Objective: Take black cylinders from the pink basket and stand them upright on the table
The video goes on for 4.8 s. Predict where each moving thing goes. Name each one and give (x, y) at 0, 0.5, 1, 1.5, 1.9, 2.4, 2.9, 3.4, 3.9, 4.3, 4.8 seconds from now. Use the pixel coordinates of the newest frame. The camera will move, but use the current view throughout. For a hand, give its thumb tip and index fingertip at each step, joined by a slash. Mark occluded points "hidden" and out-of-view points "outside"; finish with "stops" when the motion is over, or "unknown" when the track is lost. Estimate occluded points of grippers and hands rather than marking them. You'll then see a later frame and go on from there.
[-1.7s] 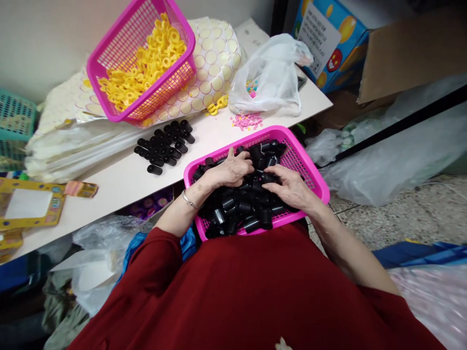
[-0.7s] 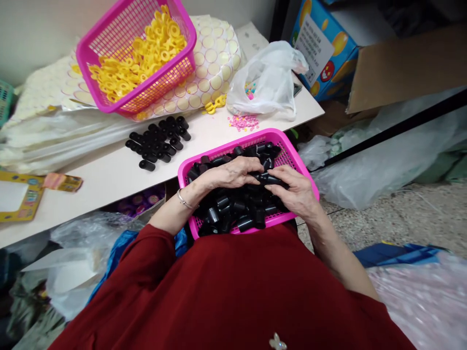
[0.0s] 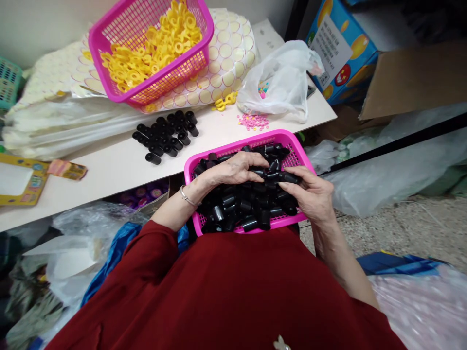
black plastic cylinder: (290, 178) (285, 183) (285, 180) (279, 178) (280, 179) (280, 176) (274, 180) (252, 189) (149, 167) (147, 155) (154, 147)
left hand: (264, 181)/(271, 174) (257, 195)/(259, 189) (279, 162)/(272, 161) (277, 153)/(269, 160) (277, 155)/(267, 160) (283, 171)/(281, 168) (275, 170)/(275, 170) (254, 194)/(257, 183) (158, 166)/(153, 165) (156, 156)/(152, 155) (162, 153)/(155, 143)
right hand: (280, 182)/(282, 170) (276, 186)/(276, 177) (275, 184)/(277, 173) (271, 179)/(271, 168) (271, 179)/(273, 169) (266, 181)/(278, 163) (264, 183)/(269, 171) (256, 190)/(260, 191) (268, 168)/(267, 165) (271, 178)/(267, 171) (277, 181)/(278, 172)

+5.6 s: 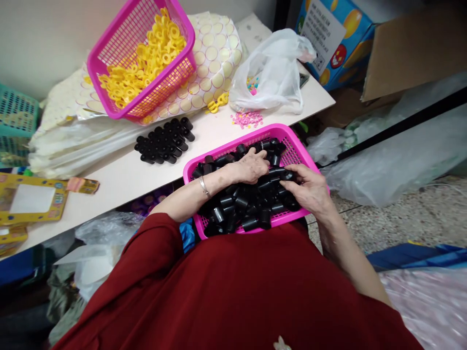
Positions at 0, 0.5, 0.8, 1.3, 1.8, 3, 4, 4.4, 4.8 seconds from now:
black plastic cylinder: (287, 175) (289, 174) (295, 175) (300, 180) (305, 187) (280, 180) (151, 171) (153, 160) (140, 162)
black plastic cylinder: hidden hidden hidden hidden hidden hidden (294, 182) (271, 183) (279, 181)
left hand: (255, 177)/(258, 178) (267, 181)/(271, 173) (261, 186)/(271, 184) (263, 191)/(274, 192) (281, 196)/(284, 185) (275, 188)/(287, 179) (161, 168)/(151, 168) (166, 157)/(154, 157) (162, 161)/(147, 160)
right hand: (282, 179)/(281, 170) (282, 178)/(284, 170) (288, 180)/(291, 170) (290, 184)/(293, 175) (295, 190)/(293, 179) (277, 185)/(279, 162) (286, 187)/(290, 177) (267, 188)/(262, 179) (266, 181)/(264, 169)

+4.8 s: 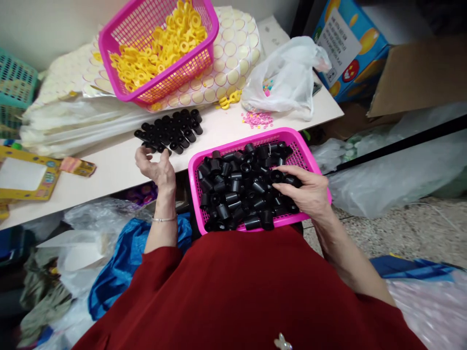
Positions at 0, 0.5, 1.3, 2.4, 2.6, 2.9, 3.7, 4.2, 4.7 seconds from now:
black plastic cylinder: (290, 181) (293, 187) (290, 191) (270, 189) (193, 172) (138, 160) (144, 145) stops
black plastic cylinder: hidden hidden hidden hidden hidden hidden (273, 175) (297, 172) (307, 177)
left hand: (167, 149)/(152, 146) (282, 176)/(274, 175) (280, 181)/(271, 175) (278, 206)/(285, 194) (248, 191)/(241, 173) (150, 146)/(147, 157) (233, 156)/(234, 158) (265, 173)/(269, 176) (281, 183)/(286, 176)
right hand: (274, 181)/(273, 168) (271, 192)/(278, 171) (267, 197)/(278, 163) (283, 183)/(275, 147) (266, 170)/(260, 145) (280, 170)/(274, 165) (273, 180)/(271, 175) (290, 176)/(295, 165) (298, 183)/(305, 171)

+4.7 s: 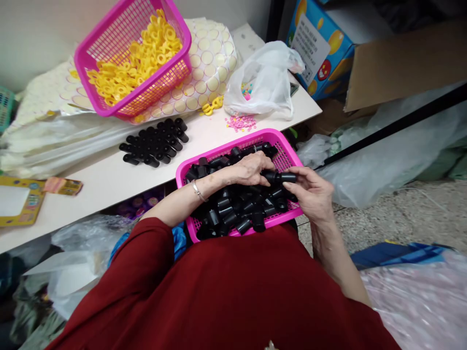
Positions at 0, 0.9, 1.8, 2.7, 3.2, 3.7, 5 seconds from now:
black plastic cylinder: (288, 177) (281, 178) (264, 175) (135, 166) stops
black plastic cylinder: hidden hidden hidden hidden (274, 175) (300, 179) (295, 177)
left hand: (267, 184)/(272, 177) (265, 185)/(268, 178) (263, 183)/(270, 180) (146, 165)/(139, 167) (218, 149)/(217, 145) (261, 160)/(266, 165) (285, 161)/(279, 159)
right hand: (282, 183)/(287, 171) (276, 182)/(279, 173) (256, 182)/(267, 163) (272, 177)/(270, 174) (274, 183)/(267, 175) (292, 186)/(302, 172) (288, 181)/(286, 168)

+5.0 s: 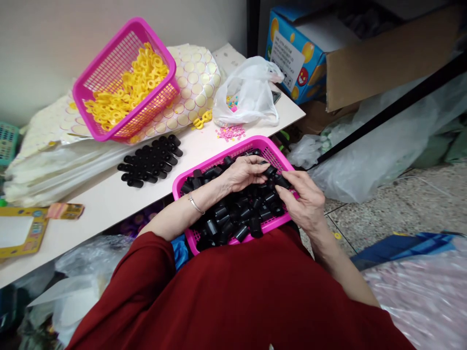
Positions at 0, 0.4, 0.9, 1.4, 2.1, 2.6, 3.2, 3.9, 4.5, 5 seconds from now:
black plastic cylinder: (282, 182) (281, 183) (277, 182) (264, 189) (118, 195) (127, 184) stops
left hand: (274, 166)/(268, 165) (275, 167)/(267, 166) (278, 175)/(268, 170) (276, 180)/(267, 181) (135, 186)/(131, 191) unknown
right hand: (279, 186)/(275, 173) (277, 186)/(271, 174) (273, 187)/(273, 177) (266, 183)/(267, 174) (269, 174)/(269, 173) (265, 184)/(262, 181) (267, 185)/(261, 180) (271, 184)/(274, 174) (264, 187)/(267, 172) (266, 187)/(259, 176)

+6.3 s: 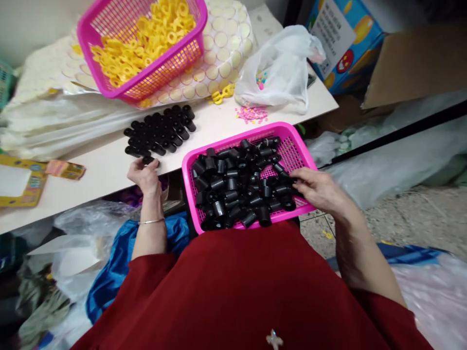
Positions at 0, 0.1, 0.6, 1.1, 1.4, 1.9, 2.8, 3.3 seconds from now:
black plastic cylinder: (147, 159) (148, 156) (146, 150) stops
black plastic cylinder: hidden hidden hidden hidden (288, 174) (324, 180) (316, 174) (314, 176)
left hand: (157, 153)/(148, 160) (157, 151)/(149, 159) (192, 148)/(186, 143) unknown
right hand: (293, 183)/(286, 180) (290, 190)/(280, 185) (276, 186)/(280, 187) unknown

